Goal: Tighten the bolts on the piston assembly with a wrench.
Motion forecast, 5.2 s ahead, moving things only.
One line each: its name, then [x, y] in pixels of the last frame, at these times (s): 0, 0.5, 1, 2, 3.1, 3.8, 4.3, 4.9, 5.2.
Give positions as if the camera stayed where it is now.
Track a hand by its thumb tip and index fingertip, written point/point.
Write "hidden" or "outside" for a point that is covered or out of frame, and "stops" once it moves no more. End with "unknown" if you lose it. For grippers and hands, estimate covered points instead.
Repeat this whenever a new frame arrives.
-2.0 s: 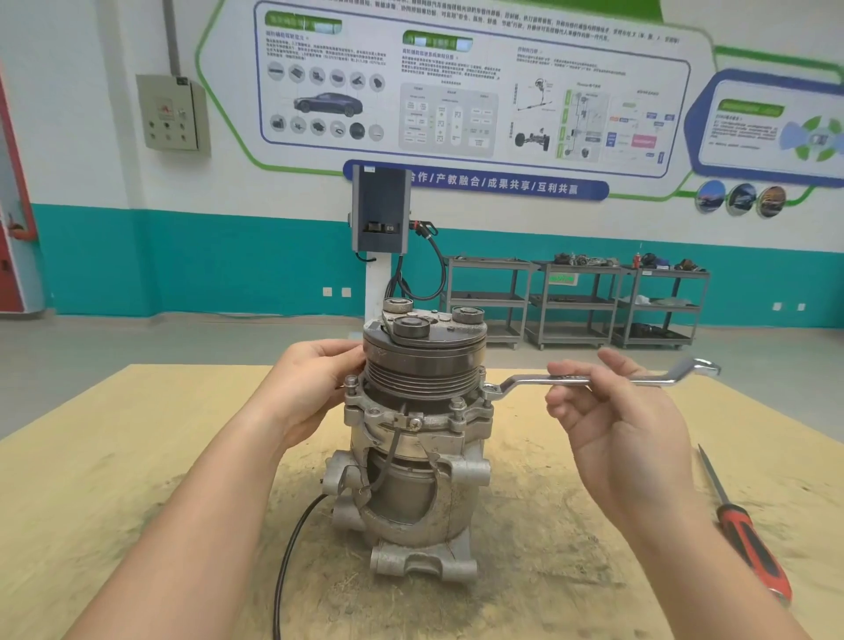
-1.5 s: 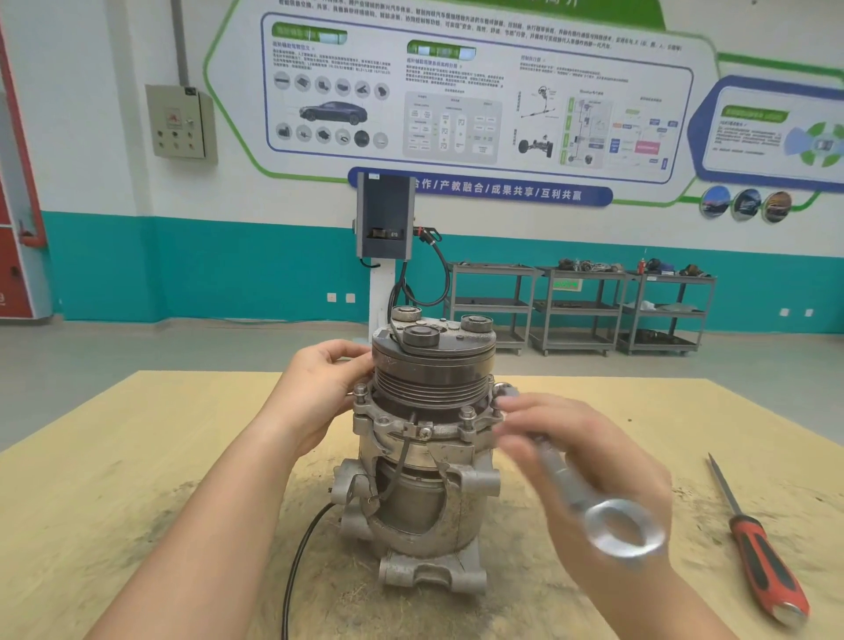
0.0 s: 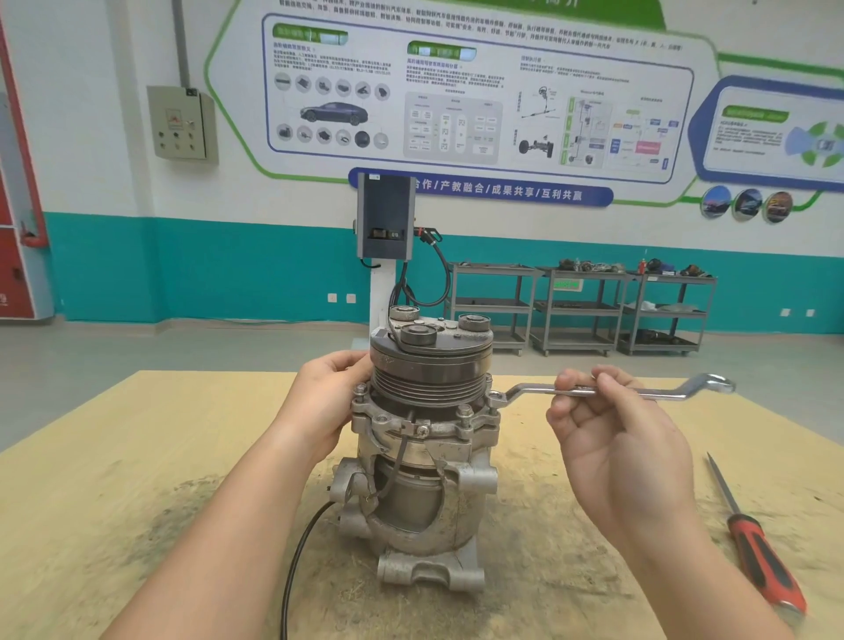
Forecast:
silver offset ring wrench: [609, 392] [497, 486] [643, 398] [417, 481] [586, 445] [620, 394] [436, 531] [600, 398] [489, 473]
left hand: [375, 356]/[386, 358] [373, 353]/[389, 360] [341, 336]/[381, 384] [377, 352]/[403, 374] [376, 347]/[398, 361] [367, 348]/[395, 363] [374, 347]/[397, 364] stops
right hand: [598, 378]/[601, 375] [459, 460]/[467, 435] [623, 376]/[614, 365] [398, 450]/[419, 434] [502, 405]/[495, 398] [581, 371]/[574, 372] [416, 469]/[426, 454] [577, 375]/[563, 380] [447, 428]/[442, 426]

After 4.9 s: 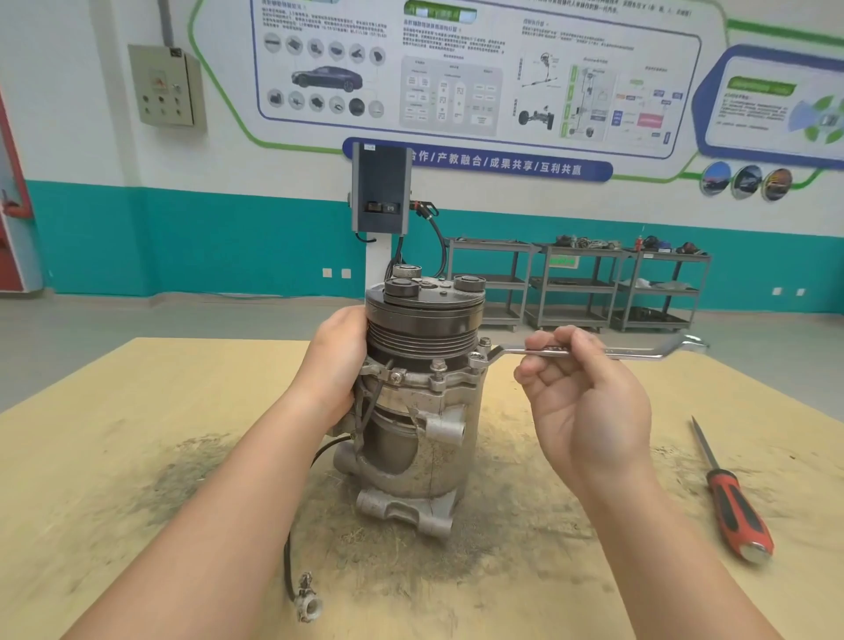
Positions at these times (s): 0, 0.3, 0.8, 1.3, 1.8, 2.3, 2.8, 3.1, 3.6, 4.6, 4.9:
silver offset ring wrench: [591, 352] [483, 417] [599, 359] [510, 405] [610, 359] [494, 426] [600, 355] [596, 348] [585, 350] [581, 347] [507, 435]
right hand: [569, 332]/[556, 335] [443, 375]/[439, 375] [558, 340]/[565, 326] [455, 372]/[473, 358] [570, 341]/[570, 327] [441, 377]/[446, 384] [598, 315]/[559, 347] [570, 320]/[555, 336] [562, 322]/[545, 341] [581, 321]/[554, 334] [461, 394]/[463, 383]

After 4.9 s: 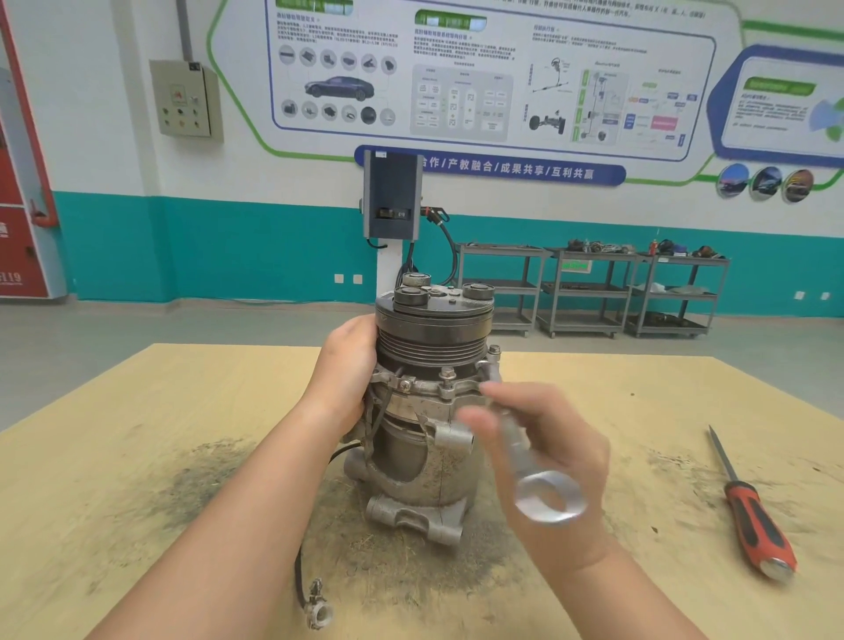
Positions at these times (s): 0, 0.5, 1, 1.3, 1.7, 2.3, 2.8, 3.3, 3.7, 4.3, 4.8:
silver offset ring wrench: [516, 446] [625, 359] [621, 368] [459, 449] [620, 366] [473, 450] [618, 366] [570, 424] [648, 360] [595, 403] [624, 359]
right hand: [470, 405]/[472, 393] [620, 329]/[583, 349] [606, 334]/[556, 360] [434, 413]/[442, 397] [604, 339]/[569, 355] [438, 412]/[448, 401] [604, 342]/[571, 356] [516, 380]/[483, 384] [623, 332]/[577, 344] [522, 368]/[491, 384] [604, 332]/[561, 350]

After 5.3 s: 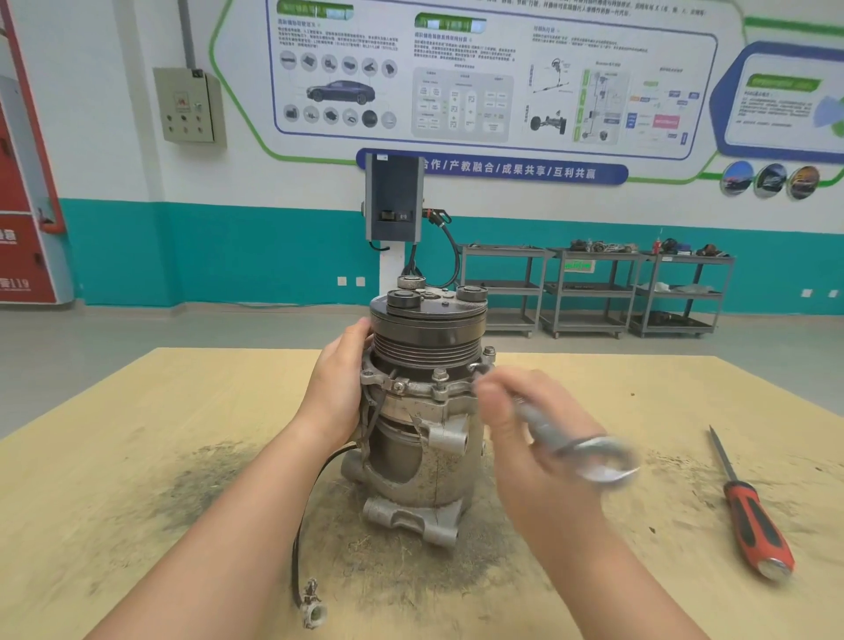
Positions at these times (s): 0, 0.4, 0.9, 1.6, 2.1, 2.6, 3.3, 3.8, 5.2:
silver offset ring wrench: [543, 425] [634, 371] [608, 369] [611, 366] [464, 448] [611, 370] [614, 396] [598, 363] [552, 427]
right hand: [485, 383]/[462, 385] [582, 337]/[532, 358] [575, 340]/[539, 360] [568, 344]/[547, 359] [424, 415]/[438, 395] [582, 337]/[547, 359] [544, 352]/[505, 369] [581, 332]/[536, 355] [480, 375]/[459, 390]

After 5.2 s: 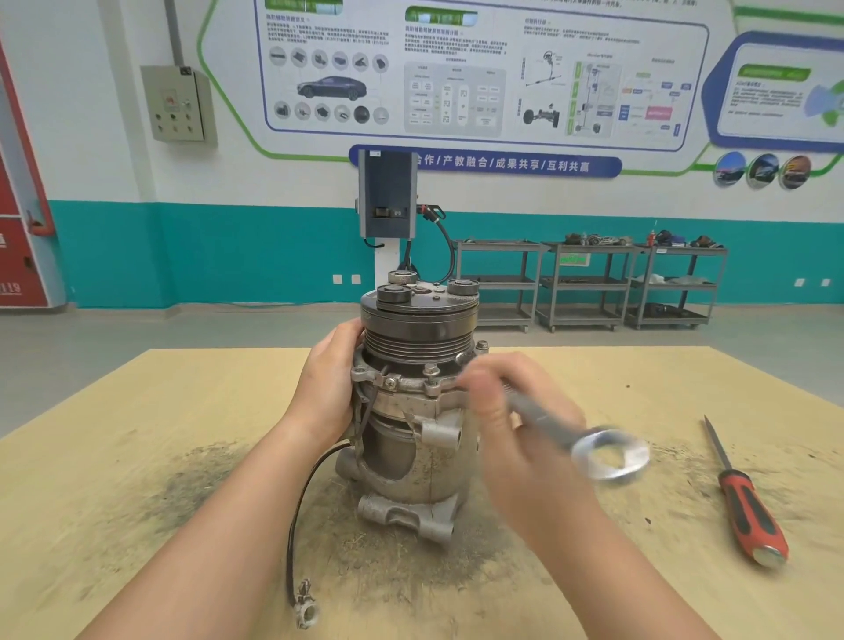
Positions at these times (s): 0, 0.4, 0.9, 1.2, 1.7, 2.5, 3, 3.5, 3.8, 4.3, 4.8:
silver offset ring wrench: [543, 420] [593, 354] [500, 446] [627, 397] [597, 362] [485, 476] [569, 324] [540, 334] [584, 339] [625, 321] [553, 335]
right hand: [470, 369]/[451, 385] [569, 326]/[534, 348] [452, 385]/[440, 399] [564, 335]/[527, 371] [552, 323]/[544, 362] [422, 400]/[426, 446] [541, 286]/[552, 320] [527, 309]/[533, 332] [561, 308]/[545, 341] [584, 288]/[552, 321] [545, 312]/[528, 331]

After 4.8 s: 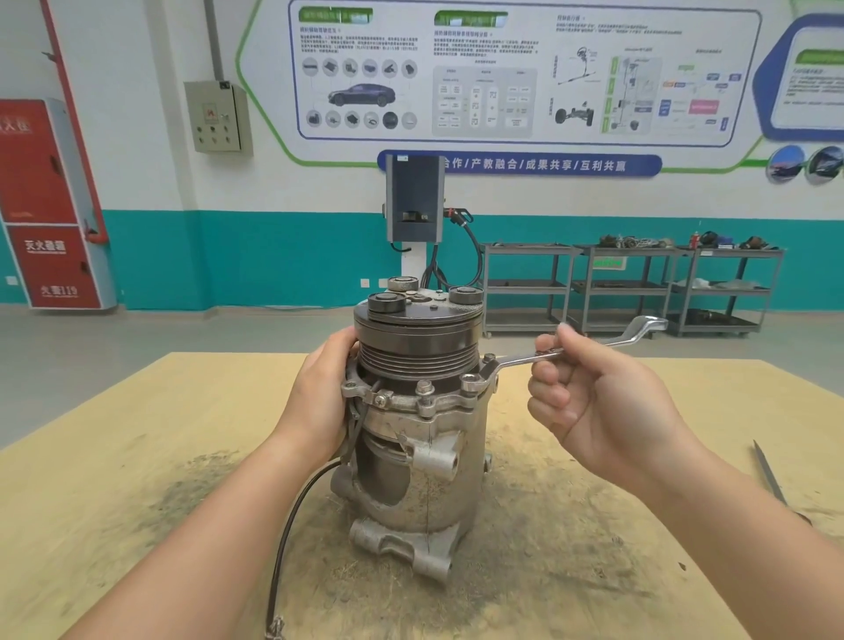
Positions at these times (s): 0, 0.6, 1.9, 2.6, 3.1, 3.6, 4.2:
silver offset ring wrench: [567, 350] [646, 343] [579, 355] [639, 353] [573, 352] [604, 384] [632, 391]
right hand: [559, 323]/[538, 346] [582, 318]/[538, 357] [559, 337]/[545, 350] [553, 337]/[525, 365] [565, 324]/[540, 344] [510, 366]/[490, 382] [569, 357]/[538, 375]

